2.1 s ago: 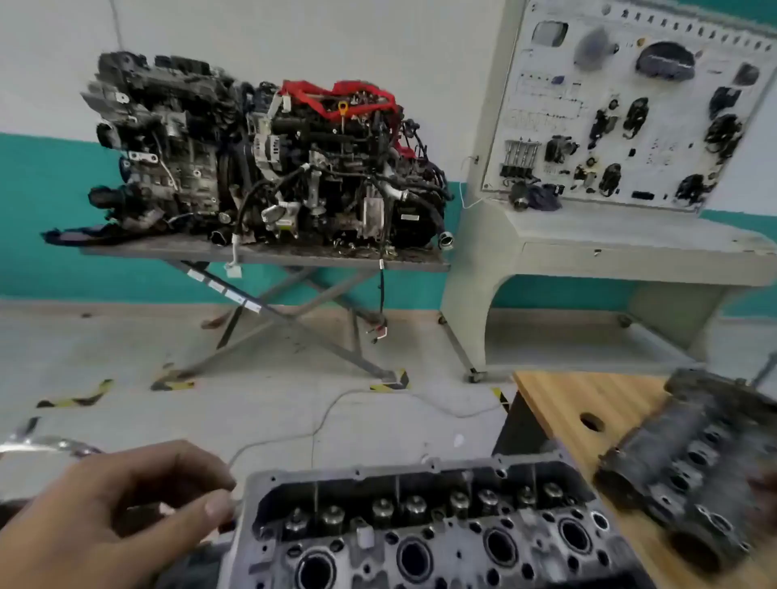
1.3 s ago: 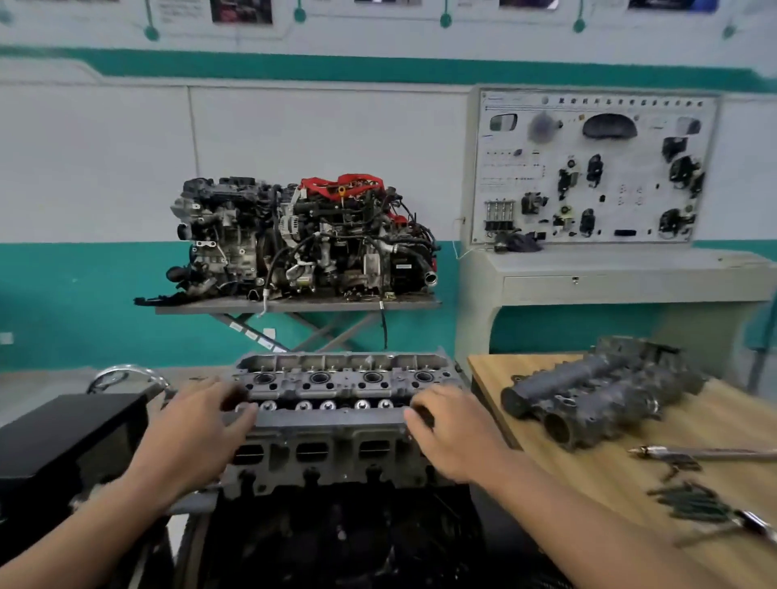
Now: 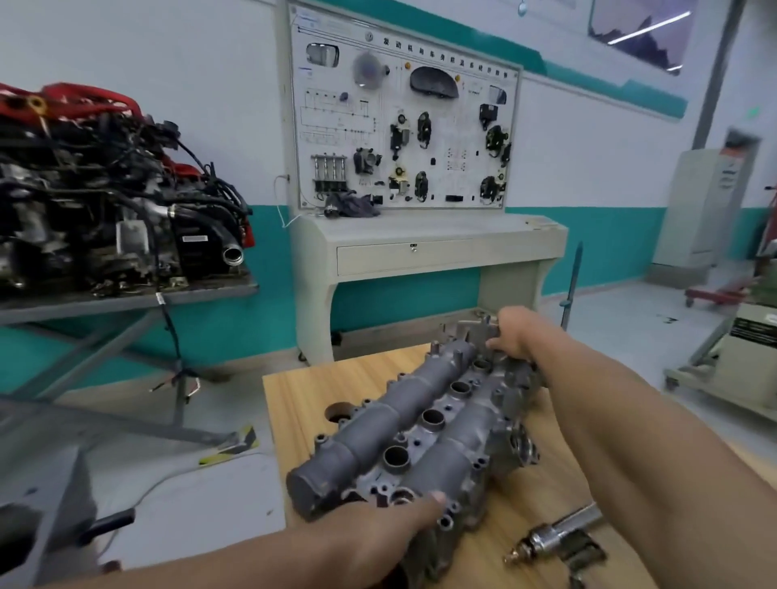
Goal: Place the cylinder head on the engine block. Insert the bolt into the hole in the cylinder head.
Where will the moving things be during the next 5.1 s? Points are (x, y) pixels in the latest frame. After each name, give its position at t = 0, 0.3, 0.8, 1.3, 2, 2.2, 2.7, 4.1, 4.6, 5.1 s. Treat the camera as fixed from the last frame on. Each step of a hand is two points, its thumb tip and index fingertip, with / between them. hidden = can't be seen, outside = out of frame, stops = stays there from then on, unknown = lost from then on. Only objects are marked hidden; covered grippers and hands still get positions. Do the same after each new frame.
gray aluminum cylinder head cover: (431, 443) (448, 448) (542, 299) hidden outside outside hidden outside outside hidden
left hand: (438, 492)/(385, 451) (406, 517)/(391, 543) (322, 370)/(301, 383) unknown
right hand: (487, 345)/(501, 338) (509, 355)/(528, 345) (647, 191)/(708, 179) (106, 241)/(229, 240) outside outside/(11, 498) outside outside outside outside

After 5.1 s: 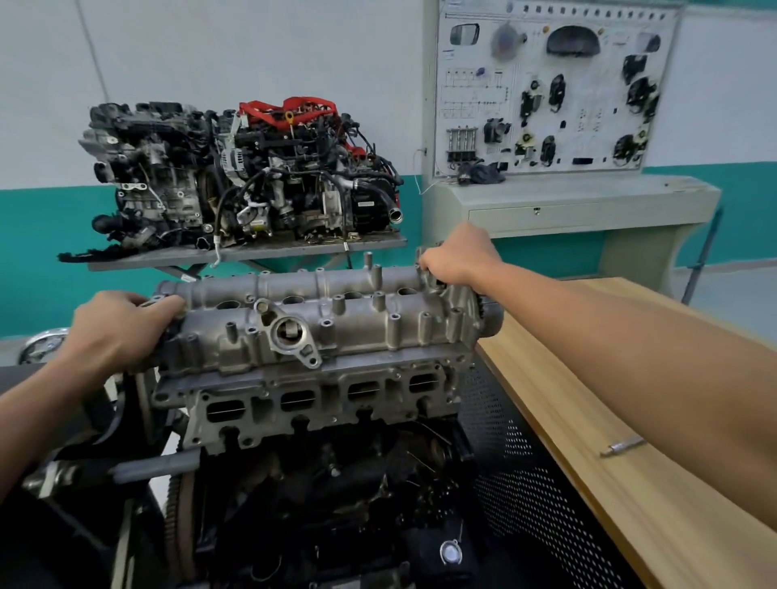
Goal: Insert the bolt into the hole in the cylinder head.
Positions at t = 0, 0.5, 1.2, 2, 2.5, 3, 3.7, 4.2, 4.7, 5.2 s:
gray aluminum cylinder head cover: (318, 318) (341, 325) stops
bunch of dark bolts: (648, 403) (648, 403) (667, 404) (648, 408) (638, 368) (488, 220) (288, 254) (297, 265) (269, 214) (281, 299)
long steel bolt: hidden hidden hidden hidden hidden hidden (383, 288) (390, 299) stops
left hand: (180, 295)/(164, 333) (427, 230)/(398, 229) (667, 418)/(665, 388) (637, 412)/(636, 409) (642, 376)/(663, 370) (503, 220)/(522, 204) (294, 255)/(312, 240) (331, 212)/(321, 253) (295, 194)/(294, 239) (325, 216)/(318, 247)
right hand: (425, 264)/(443, 266) (539, 275)/(561, 285) (717, 410)/(704, 395) (703, 395)/(690, 393) (673, 354)/(656, 348) (526, 175)/(528, 180) (379, 258)/(377, 261) (386, 279)/(384, 280) (386, 304)/(386, 304) (374, 298)/(406, 308)

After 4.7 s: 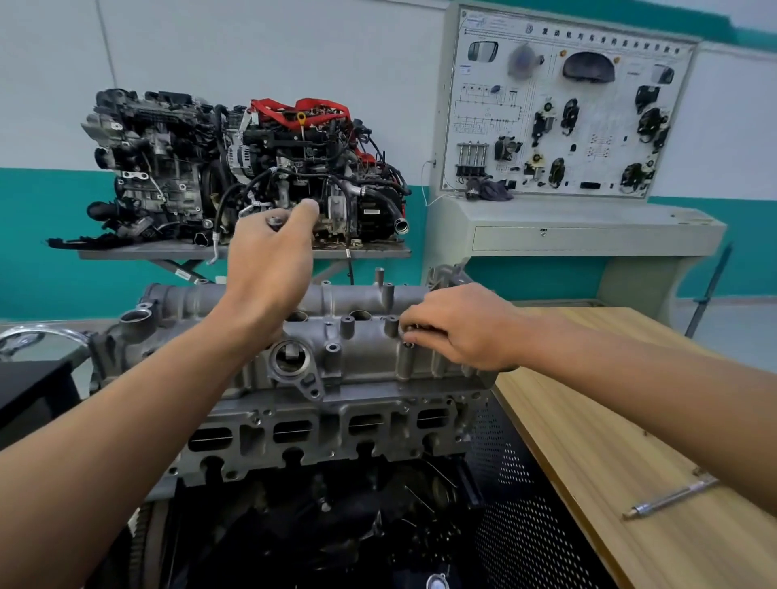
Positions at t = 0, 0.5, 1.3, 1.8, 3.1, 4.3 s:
gray aluminum cylinder head cover: (318, 338) (318, 338) (318, 338) (324, 344) (317, 340) (333, 341)
bunch of dark bolts: (278, 221) (283, 317) (336, 258) (390, 303) (385, 299) (398, 294)
left hand: (310, 202)/(304, 252) (341, 228)/(330, 262) (380, 281)/(350, 296) (415, 329)/(415, 330) (406, 323)/(403, 326) (420, 317)/(407, 320)
right hand: (401, 330)/(399, 329) (388, 323)/(421, 335) (433, 284)/(462, 286) (449, 286)/(457, 279) (434, 280)/(446, 269) (436, 281)/(454, 256)

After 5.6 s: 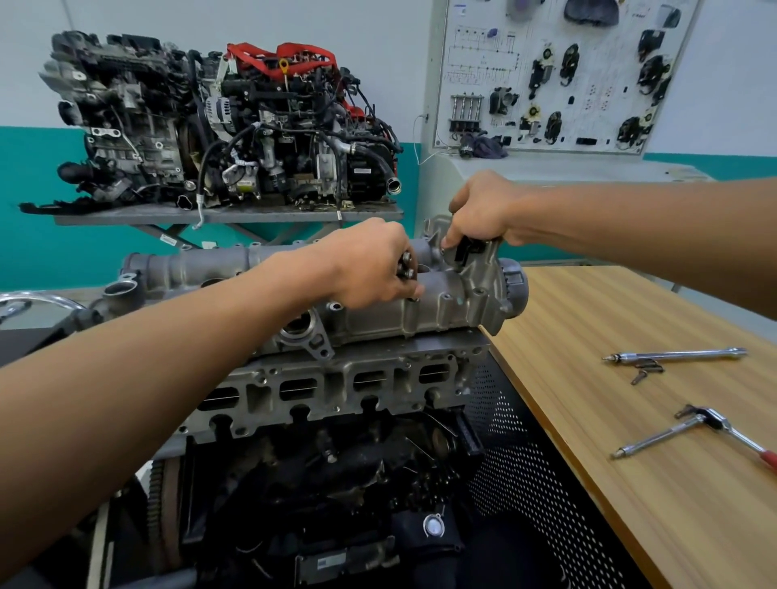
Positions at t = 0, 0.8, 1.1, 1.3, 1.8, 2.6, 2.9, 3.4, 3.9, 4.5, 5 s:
bunch of dark bolts: (406, 265) (339, 231) (187, 299) (218, 327) (205, 319) (200, 308) (200, 302) (116, 174) (96, 204) (117, 261) (121, 278)
long steel bolt: hidden hidden hidden hidden hidden hidden hidden hidden (106, 152) (179, 221) (185, 234)
left hand: (425, 289)/(400, 291) (394, 253)/(375, 256) (268, 296)/(240, 303) (284, 344)/(248, 308) (262, 318)/(213, 310) (236, 289)/(205, 301) (244, 286)/(217, 301) (110, 70)/(136, 161) (108, 145)/(143, 183) (147, 229)/(160, 268) (151, 250)/(172, 294)
right hand: (442, 246)/(451, 221) (439, 222)/(451, 210) (405, 298)/(403, 286) (401, 298)/(425, 299) (384, 285)/(442, 291) (383, 297)/(448, 296) (387, 294)/(436, 300) (132, 165)/(155, 183) (115, 128)/(123, 143) (175, 190)/(180, 199) (178, 215)/(183, 220)

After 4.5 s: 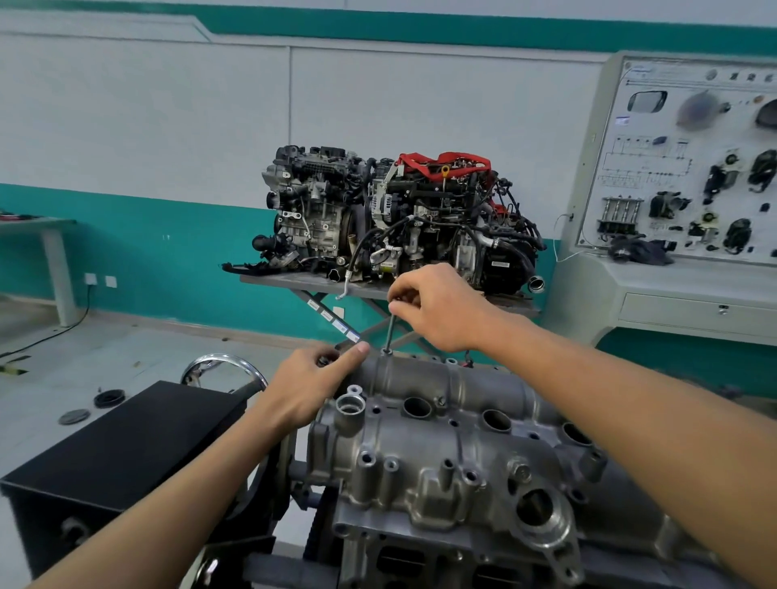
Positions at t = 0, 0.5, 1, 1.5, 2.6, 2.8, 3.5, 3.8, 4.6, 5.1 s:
bunch of dark bolts: (325, 361) (324, 377) (319, 373) (322, 371) (312, 364) (320, 356) (352, 325) (371, 324) (432, 299) (454, 305)
long steel bolt: (390, 332) (389, 342) (387, 352) (385, 351) (385, 350) (389, 346) (389, 346) (389, 346) hidden hidden
long steel bolt: hidden hidden hidden hidden hidden hidden hidden hidden (500, 321) (533, 336)
left hand: (367, 339)/(351, 367) (361, 358)/(357, 398) (362, 360)/(368, 385) (363, 356)/(367, 388) (358, 342)/(357, 373) (321, 279)/(345, 333) (326, 247)/(376, 306) (365, 238)/(394, 310) (462, 303)/(456, 306) (482, 327)/(493, 302)
right hand: (391, 299)/(391, 306) (385, 322)/(385, 326) (372, 337)/(384, 341) (370, 336)/(387, 344) (367, 339)/(397, 334) (356, 324)/(400, 335) (380, 278)/(411, 298) (366, 297)/(372, 302) (491, 293)/(488, 293) (515, 310)/(516, 307)

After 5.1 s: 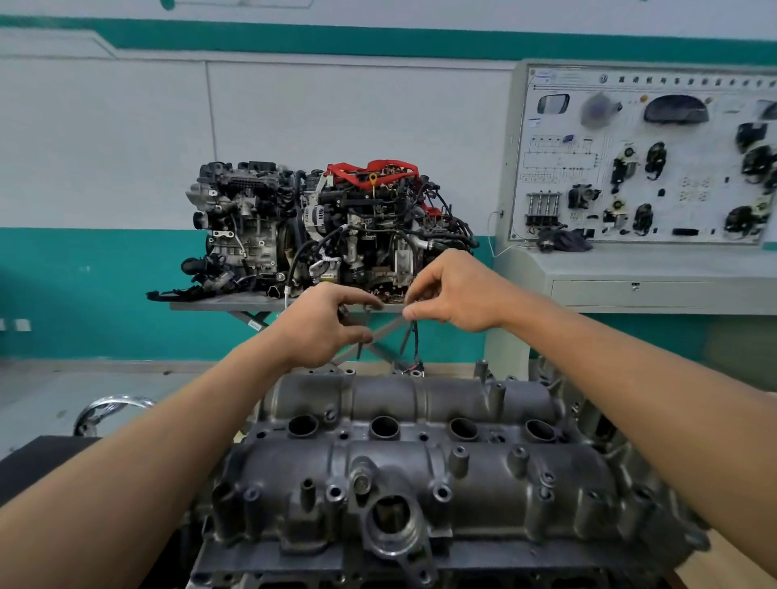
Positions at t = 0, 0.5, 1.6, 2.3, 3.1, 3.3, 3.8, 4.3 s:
bunch of dark bolts: (344, 316) (337, 327) (335, 335) (335, 337) (330, 326) (333, 332) (331, 316) (328, 307)
long steel bolt: (415, 339) (416, 351) (415, 372) stops
long steel bolt: (361, 346) (349, 352) (349, 369) stops
left hand: (372, 334)/(383, 309) (360, 348)/(354, 334) (366, 356)/(364, 350) (337, 366)/(363, 360) (336, 353)/(364, 314) (347, 363)/(364, 330) (341, 339)/(366, 290) (340, 349)/(366, 317)
right hand: (401, 314)/(404, 311) (409, 332)/(410, 330) (399, 360)/(428, 362) (381, 346)/(438, 358) (389, 349)/(433, 361) (395, 352)/(438, 361) (366, 320)/(399, 338) (332, 312)/(335, 320)

